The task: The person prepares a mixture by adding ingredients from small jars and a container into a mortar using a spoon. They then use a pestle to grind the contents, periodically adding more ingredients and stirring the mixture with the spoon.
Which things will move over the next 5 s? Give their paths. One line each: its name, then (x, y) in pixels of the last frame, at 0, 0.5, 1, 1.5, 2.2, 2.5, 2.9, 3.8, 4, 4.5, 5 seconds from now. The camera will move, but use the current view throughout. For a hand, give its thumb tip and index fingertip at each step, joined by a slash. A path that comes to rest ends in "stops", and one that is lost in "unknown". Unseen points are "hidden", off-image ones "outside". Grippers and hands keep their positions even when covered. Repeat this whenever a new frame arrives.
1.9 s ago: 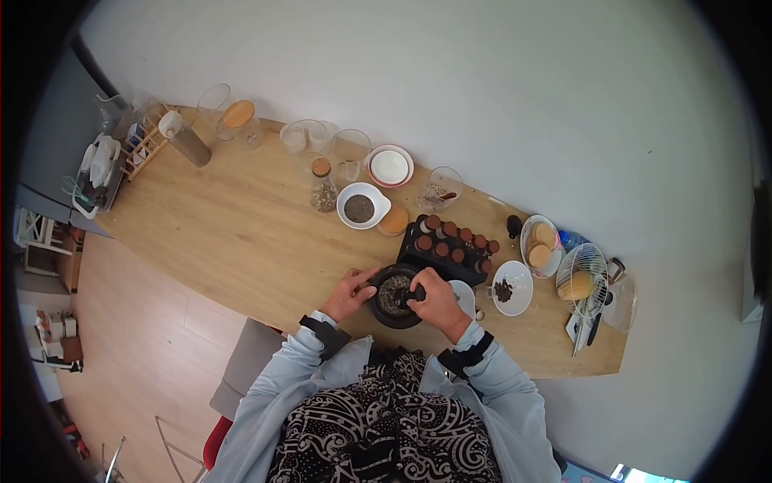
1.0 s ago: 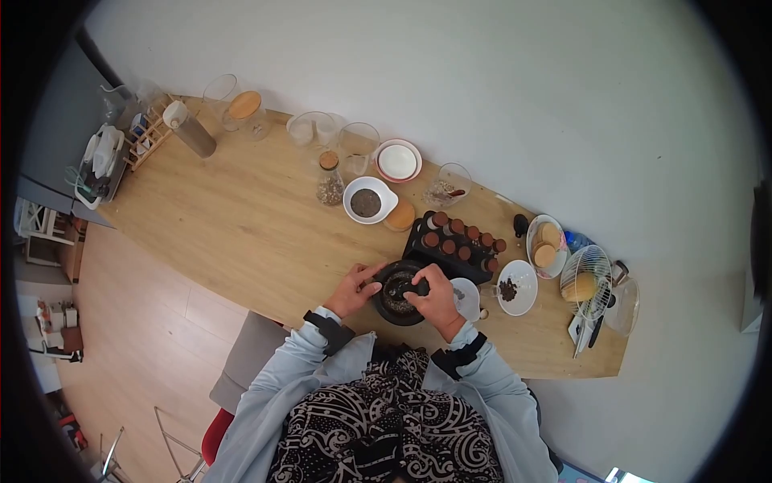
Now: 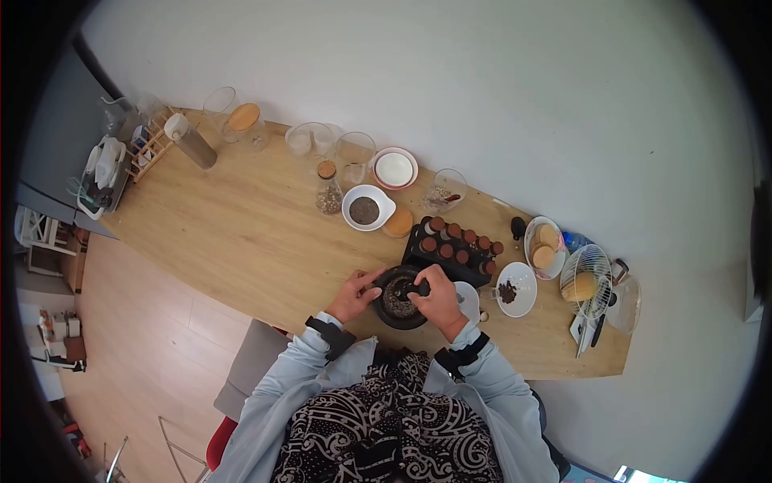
left hand: (379, 293)/(383, 269) (376, 288)/(380, 276) (368, 308)/(376, 279) (368, 298)/(374, 285) (366, 296)/(371, 286) (368, 297)/(373, 287) (364, 297)/(370, 287) (367, 294)/(370, 287) (369, 287)/(370, 287) stops

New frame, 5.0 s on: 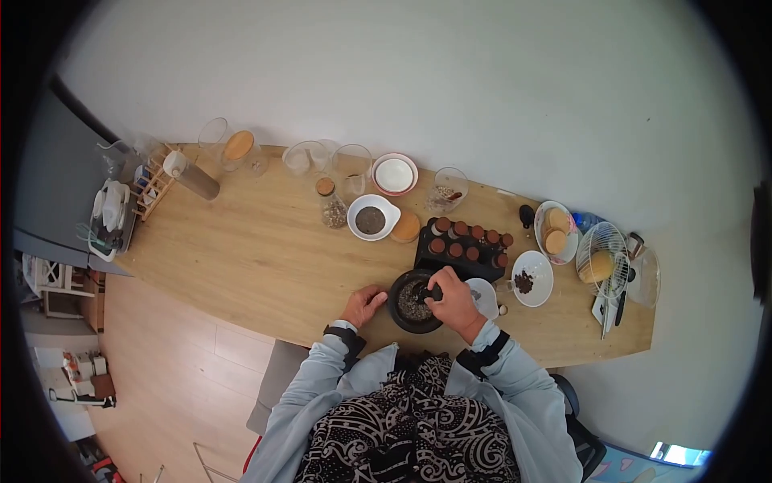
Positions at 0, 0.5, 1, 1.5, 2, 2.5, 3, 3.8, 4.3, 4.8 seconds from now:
black stone pestle: (432, 293) (422, 301) (435, 303) (431, 297) (418, 301) (431, 299) (427, 299) stops
right hand: (428, 301)/(434, 286) (420, 309)/(424, 293) (430, 312)/(435, 296) (427, 307)/(431, 292) (415, 307)/(420, 292) (425, 307)/(434, 291) (422, 308)/(429, 291) stops

